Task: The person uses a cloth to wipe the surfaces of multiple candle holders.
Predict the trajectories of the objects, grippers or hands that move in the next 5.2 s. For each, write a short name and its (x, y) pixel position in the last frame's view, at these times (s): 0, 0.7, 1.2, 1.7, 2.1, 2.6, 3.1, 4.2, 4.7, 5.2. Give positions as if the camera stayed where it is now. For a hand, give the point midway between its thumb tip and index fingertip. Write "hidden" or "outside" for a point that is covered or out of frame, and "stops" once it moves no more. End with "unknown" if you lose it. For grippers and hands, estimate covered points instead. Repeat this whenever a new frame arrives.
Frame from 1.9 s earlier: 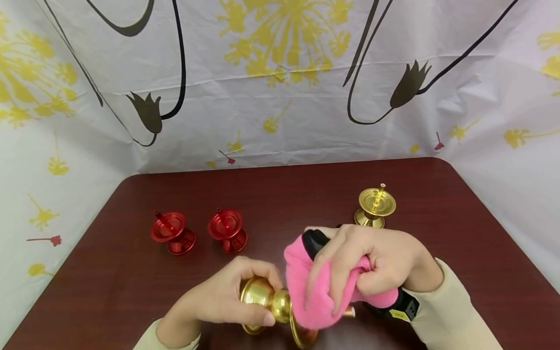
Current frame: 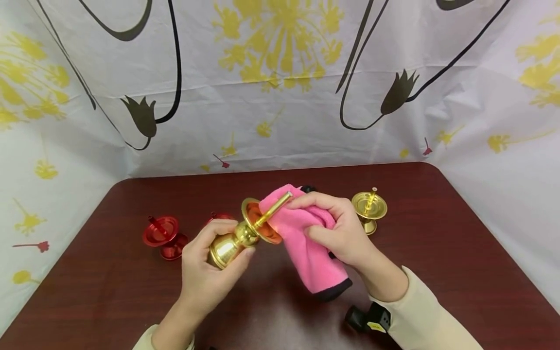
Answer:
gold candle holder: (248, 232) (252, 237) (248, 232) (247, 230) (248, 232) (245, 234) (248, 239) (260, 244) (255, 244) (260, 244)
pink cloth with black trim: (306, 240) (312, 241) (304, 245) (311, 253) (305, 253) (307, 250) (311, 233) (305, 227) (297, 236) (319, 229)
left hand: (252, 241) (256, 246) (254, 240) (251, 238) (251, 240) (250, 239) (254, 246) (261, 251) stops
right hand: (304, 219) (301, 234) (294, 225) (301, 232) (295, 231) (301, 236) (307, 238) (299, 220) (291, 208) (303, 205)

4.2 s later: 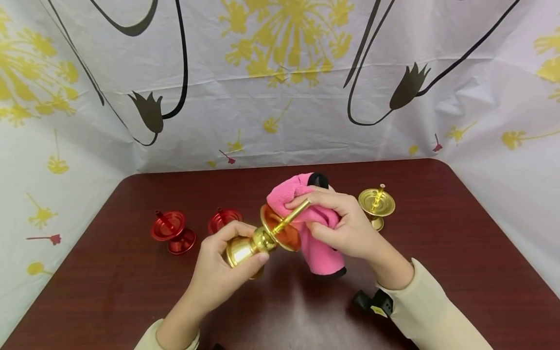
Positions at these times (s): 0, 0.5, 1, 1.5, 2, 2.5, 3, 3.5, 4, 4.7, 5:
gold candle holder: (265, 240) (260, 240) (266, 240) (269, 242) (258, 229) (260, 230) (261, 230) (271, 243) (280, 261) (279, 253) (261, 232)
pink cloth with black trim: (311, 224) (303, 233) (325, 226) (328, 238) (326, 243) (312, 236) (323, 222) (344, 212) (332, 238) (336, 238) (318, 232)
left hand: (266, 247) (265, 247) (269, 247) (271, 249) (262, 238) (265, 239) (265, 239) (274, 253) (282, 270) (279, 260) (265, 241)
right hand: (305, 217) (297, 205) (309, 201) (300, 223) (299, 226) (298, 219) (318, 198) (335, 189) (327, 229) (317, 228) (305, 209)

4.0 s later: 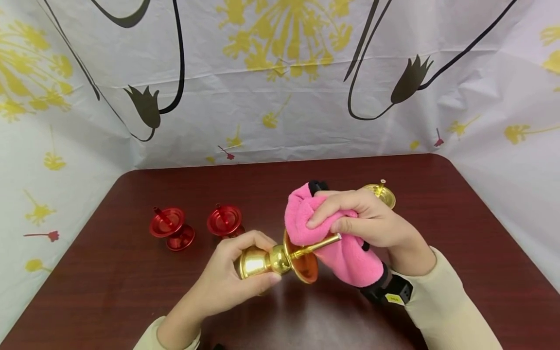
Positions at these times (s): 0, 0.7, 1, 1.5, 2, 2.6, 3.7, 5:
gold candle holder: (280, 259) (278, 251) (261, 230) (251, 216) (251, 215) (253, 216) (262, 224) (254, 204)
pink cloth with black trim: (333, 236) (337, 236) (318, 230) (291, 235) (284, 235) (285, 238) (292, 246) (286, 240)
left hand: (282, 267) (279, 258) (264, 239) (255, 228) (256, 228) (257, 228) (265, 233) (261, 224)
right hand: (327, 227) (317, 225) (305, 206) (301, 195) (298, 206) (299, 216) (285, 213) (289, 211)

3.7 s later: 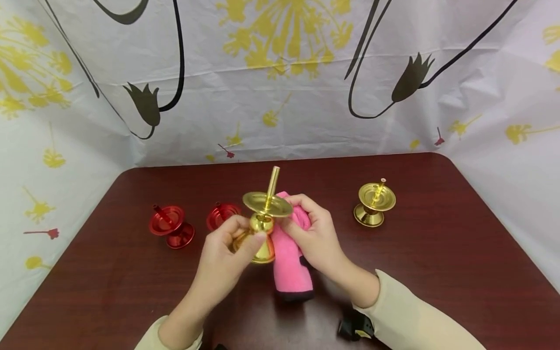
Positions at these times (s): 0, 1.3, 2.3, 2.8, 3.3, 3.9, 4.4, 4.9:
gold candle holder: (262, 223) (254, 202) (258, 212) (264, 217) (258, 212) (256, 206) (251, 203) (264, 209)
pink cloth with black trim: (291, 245) (286, 239) (286, 235) (294, 237) (289, 231) (288, 232) (291, 237) (287, 247)
left hand: (265, 232) (260, 223) (264, 227) (273, 236) (266, 230) (259, 224) (254, 221) (266, 230)
right hand: (284, 212) (289, 210) (270, 229) (274, 230) (274, 232) (280, 224) (287, 221) (293, 214)

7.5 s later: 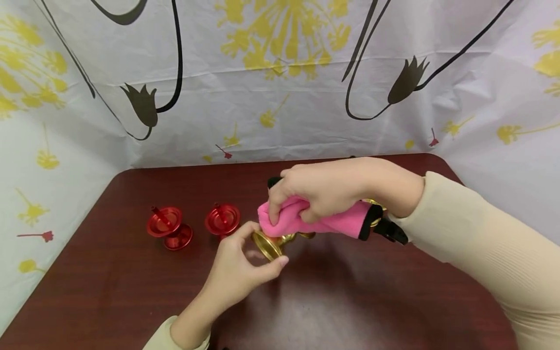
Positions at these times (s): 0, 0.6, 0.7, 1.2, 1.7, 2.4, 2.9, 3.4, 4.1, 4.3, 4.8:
gold candle holder: (284, 238) (301, 248) (302, 250) (304, 255) (306, 259) (309, 261) (314, 265) (319, 267) (316, 269) (313, 266) (307, 254)
pink cloth with black trim: (315, 216) (313, 215) (312, 215) (312, 214) (317, 213) (317, 220) (312, 224) (315, 230) (322, 228) (321, 228) (317, 235)
left hand: (286, 247) (299, 258) (301, 260) (299, 267) (297, 270) (293, 275) (300, 279) (307, 285) (303, 283) (301, 281) (294, 271)
right hand: (295, 222) (305, 225) (305, 224) (311, 222) (312, 217) (315, 228) (323, 229) (327, 234) (325, 236) (323, 233) (319, 225)

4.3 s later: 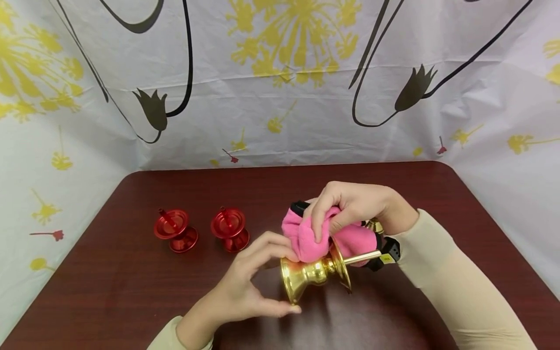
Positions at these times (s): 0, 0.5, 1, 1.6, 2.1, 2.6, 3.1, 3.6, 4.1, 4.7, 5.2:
gold candle holder: (317, 272) (312, 259) (285, 221) (271, 205) (254, 199) (252, 208) (259, 212) (273, 217) (289, 223) (294, 230) (296, 235)
pink cloth with black trim: (326, 234) (321, 241) (304, 234) (293, 231) (288, 237) (298, 227) (308, 224) (317, 231) (335, 240) (357, 234) (383, 222)
left hand: (304, 286) (298, 276) (280, 241) (272, 226) (259, 219) (260, 224) (268, 229) (283, 225) (296, 229) (300, 238) (302, 243)
right hand: (327, 239) (323, 231) (299, 202) (289, 194) (284, 203) (294, 215) (305, 217) (310, 220) (322, 223) (346, 215) (374, 199)

